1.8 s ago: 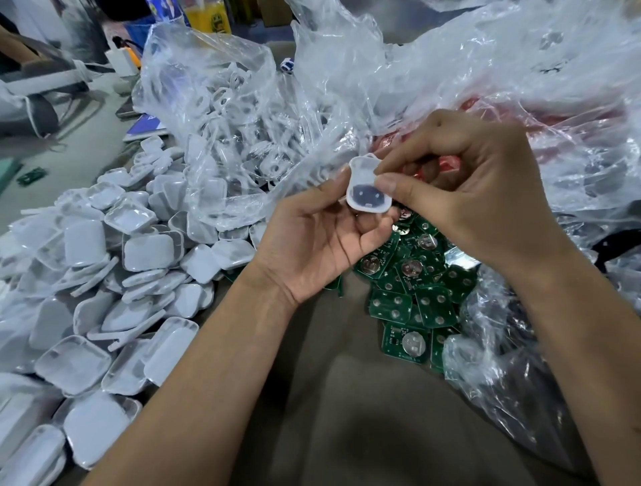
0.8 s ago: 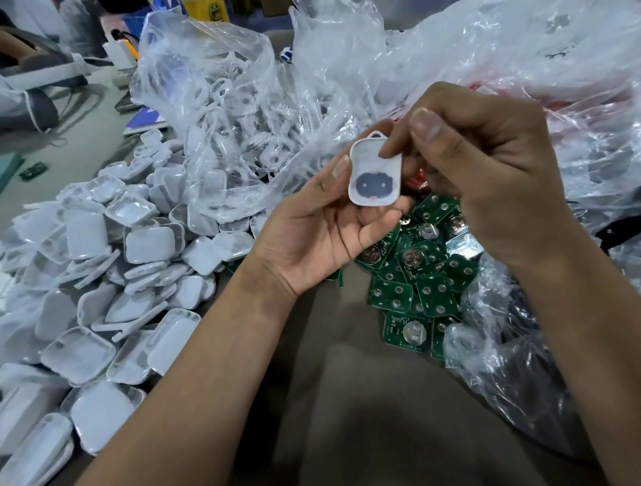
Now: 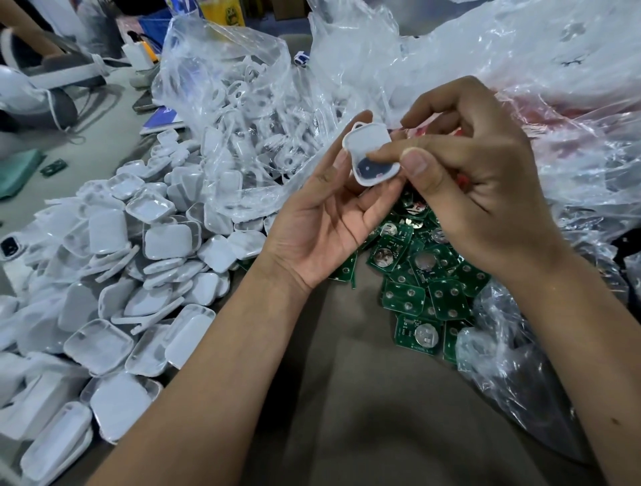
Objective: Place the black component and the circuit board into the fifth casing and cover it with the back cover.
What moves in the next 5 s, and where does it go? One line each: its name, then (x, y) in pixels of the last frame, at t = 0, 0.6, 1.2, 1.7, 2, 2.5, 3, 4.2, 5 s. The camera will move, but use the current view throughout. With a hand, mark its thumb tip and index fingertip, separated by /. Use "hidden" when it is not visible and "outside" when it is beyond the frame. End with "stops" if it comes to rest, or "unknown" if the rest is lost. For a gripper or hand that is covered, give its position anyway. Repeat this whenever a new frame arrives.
white plastic casing with loop: (370, 153) (361, 150) (317, 137) (354, 161) (331, 154) (366, 181) (395, 156) (353, 289) (353, 289)
black oval button component: (374, 167) (364, 163) (327, 140) (367, 162) (344, 153) (376, 183) (405, 160) (360, 285) (360, 285)
green circuit board with coin battery: (386, 256) (386, 256) (391, 252) (423, 178) (398, 269) (398, 269) (394, 262) hidden (374, 197)
left hand: (367, 164)/(371, 134) (358, 161)/(371, 126) (316, 152)/(330, 127) (353, 186)/(352, 151) (332, 175)/(328, 136) (363, 212)/(359, 171) (399, 278)/(388, 254) (360, 166)/(372, 197) (371, 199)/(373, 201)
right hand: (404, 149)/(381, 148) (408, 142)/(380, 142) (380, 272)/(377, 238) (422, 174)/(403, 174) (364, 227)/(367, 201) (373, 203)/(377, 165) (402, 178)/(406, 148) (369, 189)/(372, 187) (397, 205)/(396, 196)

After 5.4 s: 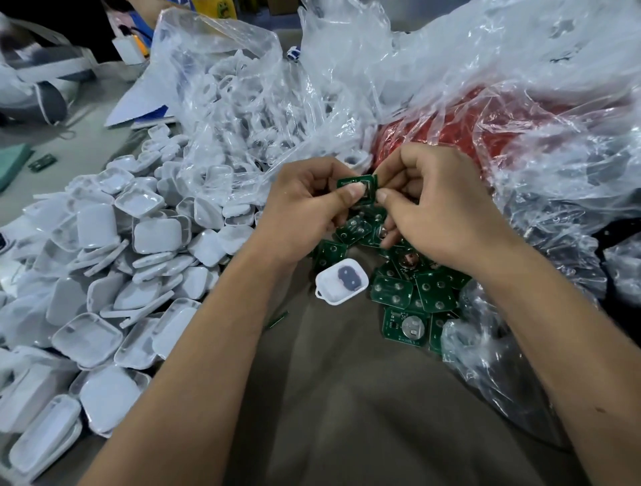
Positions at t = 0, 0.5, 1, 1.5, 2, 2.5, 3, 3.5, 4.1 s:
white plastic casing with loop: (342, 282) (342, 282) (342, 282) (342, 282) (341, 285) (346, 247) (358, 203) (382, 190) (381, 188)
black oval button component: (350, 278) (350, 278) (350, 278) (350, 278) (350, 261) (351, 244) (365, 203) hidden hidden
green circuit board with coin battery: (358, 189) (377, 182) (382, 169) (374, 160) (387, 162) (384, 169) (395, 163) (389, 178) (387, 181)
left hand: (358, 190)/(357, 196) (372, 185)/(373, 186) (374, 174)/(384, 170) (361, 170)/(367, 168) (370, 287)/(344, 255) (357, 267)/(358, 231) (372, 213)/(363, 168) (401, 197)/(368, 152) (400, 194)/(367, 153)
right hand: (381, 195)/(378, 191) (388, 151)/(394, 182) (396, 138)/(388, 171) (372, 158)/(376, 159) (383, 168)/(384, 155) (389, 170)/(395, 155) (402, 157)/(408, 149) (400, 156)/(402, 156) (397, 158)/(398, 160)

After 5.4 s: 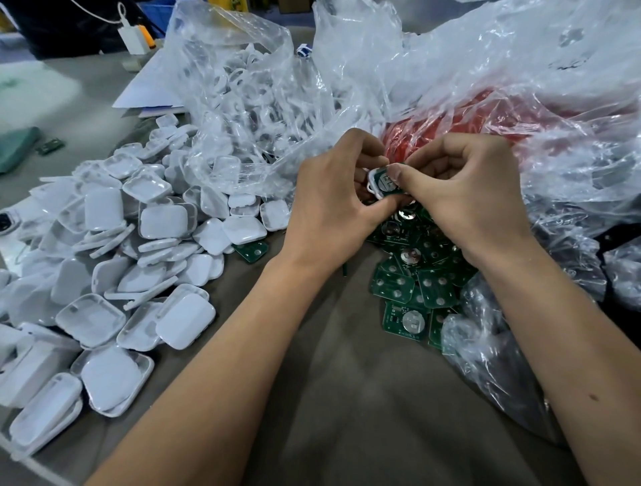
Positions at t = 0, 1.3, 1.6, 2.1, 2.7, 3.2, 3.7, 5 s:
white plastic casing with loop: (382, 184) (391, 156) (387, 162) (390, 165) (389, 168) (386, 163) (385, 161) (377, 152)
green circuit board with coin battery: (388, 181) (392, 158) (387, 164) (391, 166) (390, 171) (386, 166) (385, 162) (378, 154)
left hand: (401, 194)/(377, 155) (384, 157)/(408, 153) (385, 163)/(410, 153) (389, 169)/(410, 162) (387, 175)/(407, 167) (386, 169)/(407, 158) (377, 162)/(401, 157) (376, 161)/(387, 147)
right hand: (387, 167)/(404, 168) (393, 144)/(405, 131) (387, 155)/(390, 130) (390, 163)/(394, 140) (389, 169)/(394, 151) (385, 169)/(400, 129) (394, 141)/(393, 148) (407, 130)/(388, 135)

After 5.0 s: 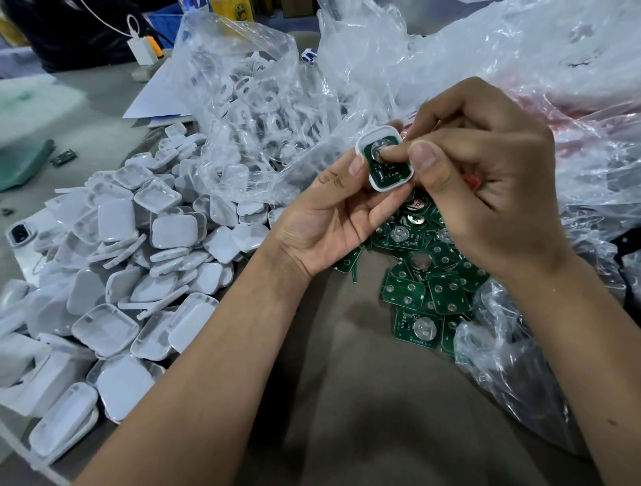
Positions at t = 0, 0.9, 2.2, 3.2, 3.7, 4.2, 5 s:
white plastic casing with loop: (385, 158) (255, 103) (352, 164) (360, 167) (359, 175) (359, 175) (370, 176)
green circuit board with coin battery: (386, 161) (255, 102) (355, 164) (366, 169) (364, 175) (363, 175) (370, 178)
white plastic back cover: hidden hidden hidden (437, 188) (437, 178) (436, 177) (439, 164)
left hand: (384, 169)/(395, 153) (259, 107)/(286, 90) (360, 198)/(355, 143) (367, 198)/(370, 146) (368, 200)/(377, 154) (366, 200)/(377, 153) (363, 176)/(388, 168)
right hand: (415, 137)/(395, 142) (361, 151)/(355, 143) (427, 157)/(384, 141) (371, 162)/(379, 145) (367, 169)/(375, 156) (367, 171)/(374, 163) (362, 168)/(393, 149)

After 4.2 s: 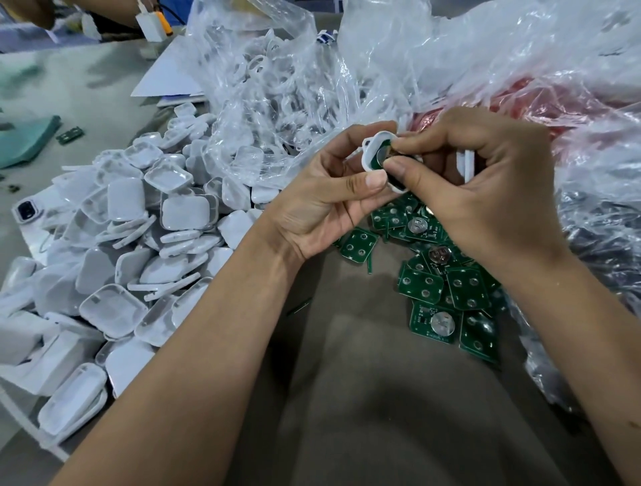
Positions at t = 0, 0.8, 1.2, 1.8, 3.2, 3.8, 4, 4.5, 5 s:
white plastic casing with loop: (384, 160) (395, 161) (391, 154) (381, 147) (406, 165) (412, 166) (414, 167) (416, 172) (419, 164)
green circuit board with coin battery: (388, 160) (395, 164) (392, 156) (383, 148) (402, 164) hidden hidden hidden hidden
white plastic back cover: (466, 165) (470, 151) (474, 146) (448, 122) (425, 147) (420, 156) (421, 161) (422, 167) (427, 153)
left hand: (391, 186)/(403, 138) (391, 161)/(414, 154) (390, 159)/(419, 133) (390, 169)/(393, 128) (431, 177)/(383, 138) (431, 176)/(385, 146) (435, 177)/(389, 147) (442, 184)/(399, 148) (429, 186)/(412, 154)
right hand: (392, 156)/(399, 148) (388, 152)/(421, 134) (484, 107)/(463, 113) (433, 136)/(445, 105) (431, 141)/(428, 119) (424, 151)/(424, 124) (416, 153)/(422, 133) (419, 161)/(431, 161) (418, 152)/(436, 130)

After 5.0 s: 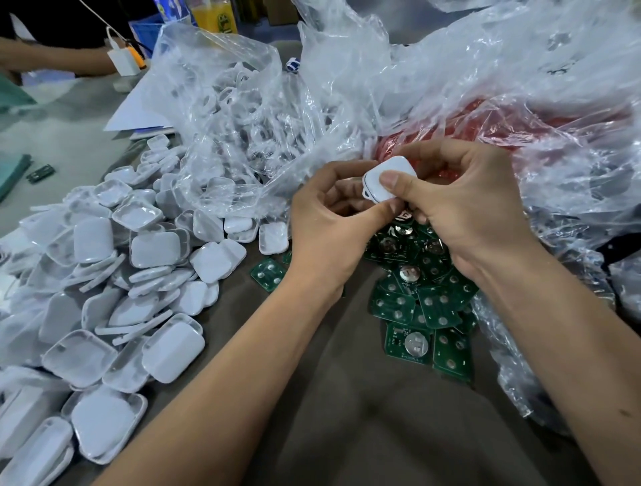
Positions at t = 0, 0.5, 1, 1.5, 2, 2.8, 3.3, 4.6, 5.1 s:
white plastic casing with loop: (383, 187) (378, 185) (377, 194) (372, 200) (372, 198) (371, 195) (374, 166) (369, 183) (369, 193)
white plastic back cover: (389, 177) (381, 181) (377, 190) (372, 196) (373, 195) (372, 192) (379, 161) (438, 183) (438, 198)
left hand: (394, 208)/(375, 179) (376, 200)/(370, 167) (355, 181)/(368, 178) (356, 185)/(360, 191) (358, 185)/(362, 190) (351, 174)/(361, 185) (363, 184)/(366, 159) (350, 161)/(383, 168) (350, 164)/(386, 187)
right hand: (380, 177)/(395, 155) (391, 181)/(392, 169) (387, 184)/(374, 164) (380, 192)/(369, 170) (382, 190)/(386, 184) (365, 207)/(369, 176) (374, 176)/(385, 150) (376, 181)/(375, 154) (379, 198)/(377, 171)

